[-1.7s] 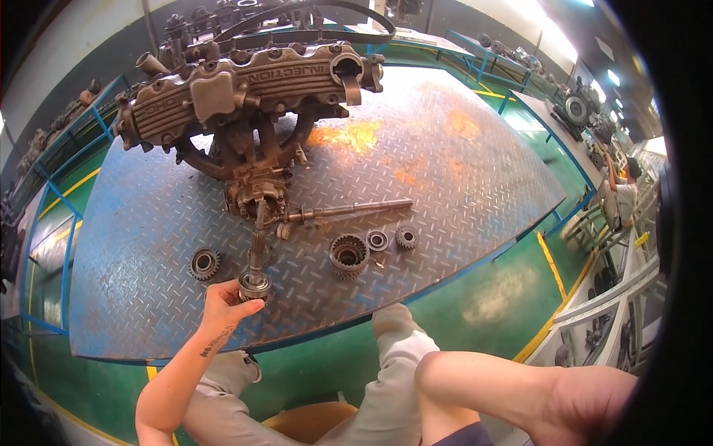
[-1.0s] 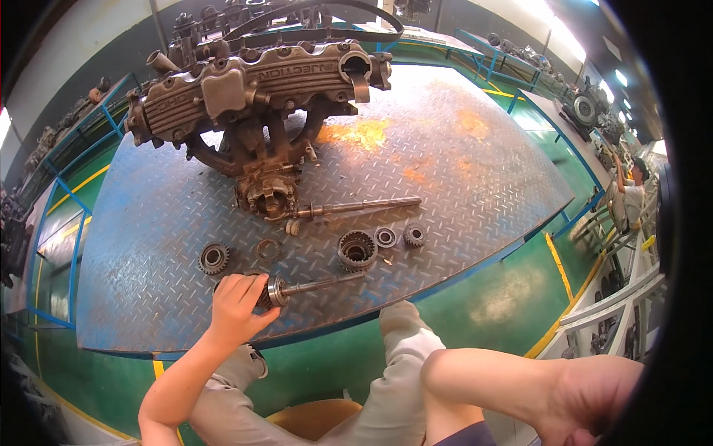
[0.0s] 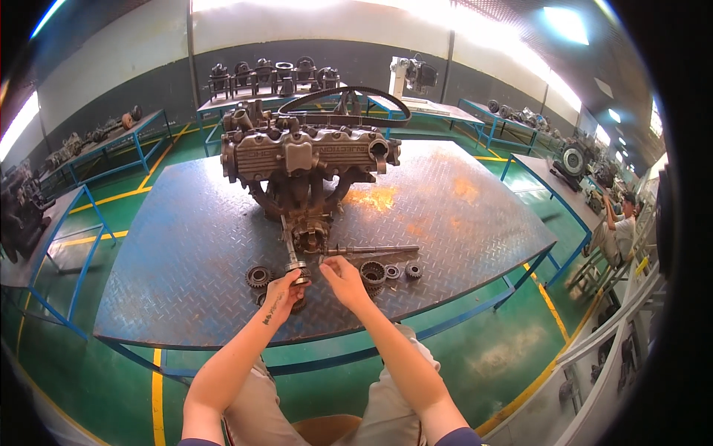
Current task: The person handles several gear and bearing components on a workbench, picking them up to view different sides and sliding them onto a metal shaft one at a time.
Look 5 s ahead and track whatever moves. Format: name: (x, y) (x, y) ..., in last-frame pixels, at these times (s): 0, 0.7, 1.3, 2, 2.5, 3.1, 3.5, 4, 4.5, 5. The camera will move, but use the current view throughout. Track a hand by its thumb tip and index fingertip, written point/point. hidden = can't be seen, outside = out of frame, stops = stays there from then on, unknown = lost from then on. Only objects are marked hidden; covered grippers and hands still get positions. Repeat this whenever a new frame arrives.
metal gear shaft with bearing: (294, 259) (303, 254) (323, 259) (343, 259) (391, 238) hidden hidden hidden (332, 281) (332, 281)
brownish thick gear: hidden hidden hidden hidden (299, 299) (285, 295) (290, 288) (294, 290) stops
left hand: (297, 269)/(303, 273) (312, 268)/(309, 266) (320, 279)/(318, 273) (308, 304)/(306, 274) (301, 311)/(304, 285) (278, 311)/(282, 283) (284, 304)/(283, 279) (292, 306)/(288, 283) (303, 310)/(301, 286) (298, 311)/(300, 283)
right hand: (322, 266)/(326, 263) (322, 267)/(323, 265) (320, 265)/(333, 248) (344, 249)/(351, 242) (388, 234)/(394, 229) (308, 274)/(315, 261) (311, 277)/(316, 262) (322, 279)/(328, 265) (367, 279)/(386, 246) (362, 284)/(381, 258)

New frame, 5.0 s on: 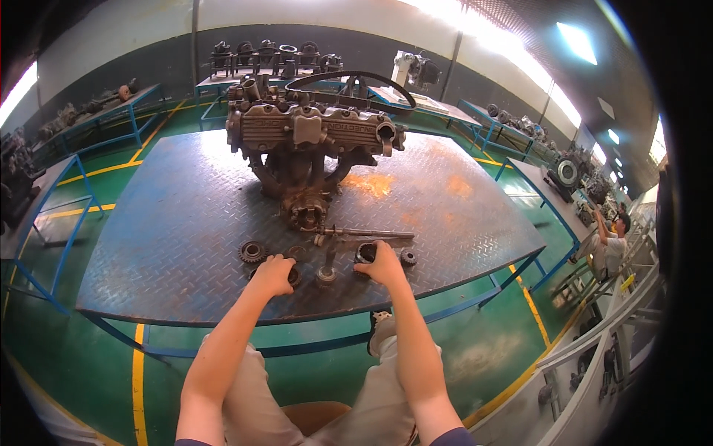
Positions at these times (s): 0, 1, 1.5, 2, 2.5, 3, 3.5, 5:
splined steel sleeve ring: (368, 254) (397, 234) (391, 236) (371, 253) (368, 255) (366, 255) (363, 251) (378, 244)
dark flat toothed gear: (258, 279) (258, 279) (258, 279) (258, 279) (258, 279) (258, 279) (260, 276) (366, 254)
left hand: (290, 292)/(293, 264) (280, 292)/(293, 263) (283, 283)/(298, 252) (293, 292)/(298, 263) (295, 294)/(300, 267) (286, 249)/(276, 227) (263, 291)/(260, 267) (373, 266)/(359, 239)
right hand: (356, 268)/(376, 245) (379, 240)/(401, 226) (372, 241)/(396, 226) (361, 266)/(375, 238) (357, 271)/(371, 241) (357, 270)/(370, 243) (354, 266)/(368, 240) (366, 261)/(380, 234)

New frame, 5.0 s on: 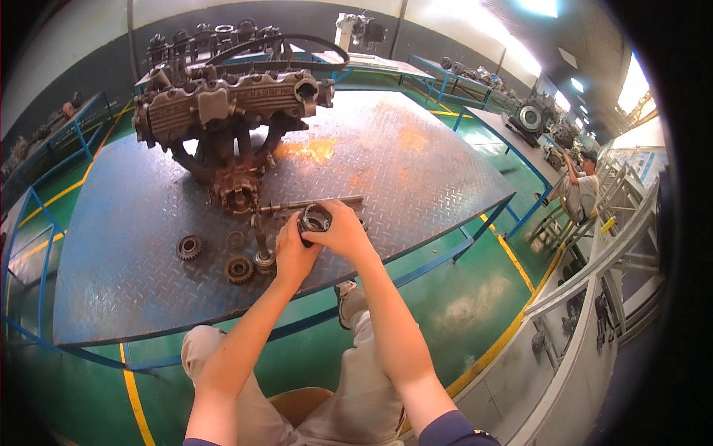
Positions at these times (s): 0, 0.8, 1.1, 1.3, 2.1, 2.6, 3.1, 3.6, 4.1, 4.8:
splined steel sleeve ring: (315, 219) (306, 230) (306, 231) (307, 231) (313, 227) (312, 230) (313, 227) (320, 228) stops
dark flat toothed gear: (306, 231) (298, 244) (300, 244) (300, 244) (305, 238) (304, 243) (304, 240) stops
left hand: (319, 242)/(297, 215) (315, 247)/(296, 230) (315, 245)/(296, 231) (318, 248)/(296, 231) (324, 241)/(303, 227) (320, 248)/(301, 231) (320, 248)/(299, 230) (329, 246)/(306, 230) stops
right hand: (307, 239)/(319, 206) (302, 250)/(309, 213) (300, 251)/(307, 214) (303, 252)/(311, 213) (308, 241)/(316, 211) (309, 246)/(313, 212) (308, 249)/(313, 215) (312, 242)/(322, 215) stops

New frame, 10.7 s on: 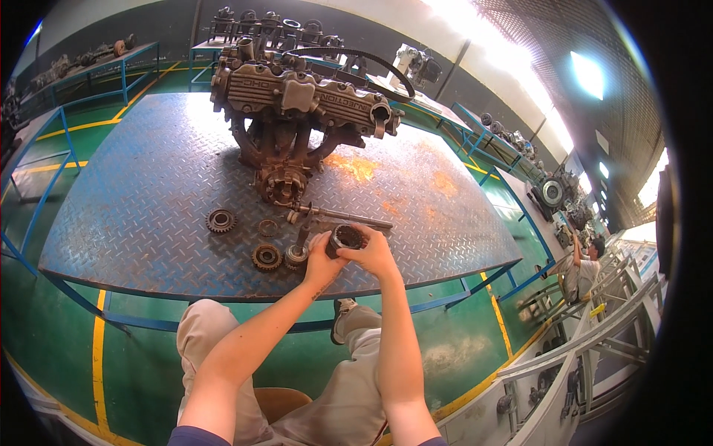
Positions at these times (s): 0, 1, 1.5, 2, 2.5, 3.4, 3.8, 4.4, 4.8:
splined steel sleeve ring: (349, 237) (345, 240) (345, 239) (343, 240) (343, 237) (357, 227) stops
dark flat toothed gear: (336, 245) (338, 245) (338, 245) (336, 245) (335, 242) (350, 227) (355, 229) stops
left hand: (349, 256)/(335, 234) (348, 257)/(333, 225) (348, 255)/(334, 227) (344, 254)/(332, 233) (344, 255)/(331, 232) (350, 246)/(341, 220) (355, 248)/(349, 217) (359, 247)/(347, 214) (361, 246)/(347, 214)
right hand: (341, 252)/(350, 228) (337, 256)/(346, 228) (335, 256)/(351, 228) (331, 254)/(349, 228) (331, 250)/(352, 228) (340, 235)/(349, 220) (362, 231)/(352, 221) (370, 224)/(350, 222) (373, 221)/(348, 222)

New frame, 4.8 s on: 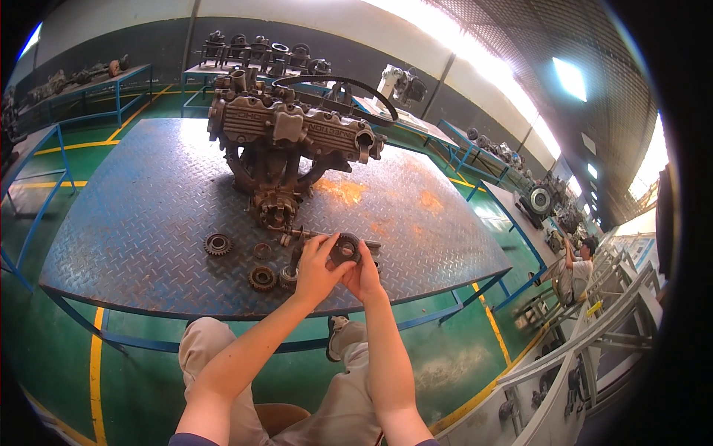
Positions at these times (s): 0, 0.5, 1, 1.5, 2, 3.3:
splined steel sleeve ring: (345, 250) (357, 248) (349, 247) (343, 246) (327, 251) (265, 275)
dark flat toothed gear: (343, 251) (355, 249) (349, 247) (343, 246) (327, 251) (265, 275)
left hand: (350, 264)/(336, 235) (346, 268)/(334, 234) (337, 254)/(340, 249) (332, 251)/(335, 245) (317, 258)/(318, 250) (254, 276)/(259, 276)
right hand: (361, 241)/(337, 243) (343, 254)/(364, 242) (334, 257)/(361, 235) (329, 258)/(356, 231) (318, 263)/(343, 233) (303, 288)/(307, 256)

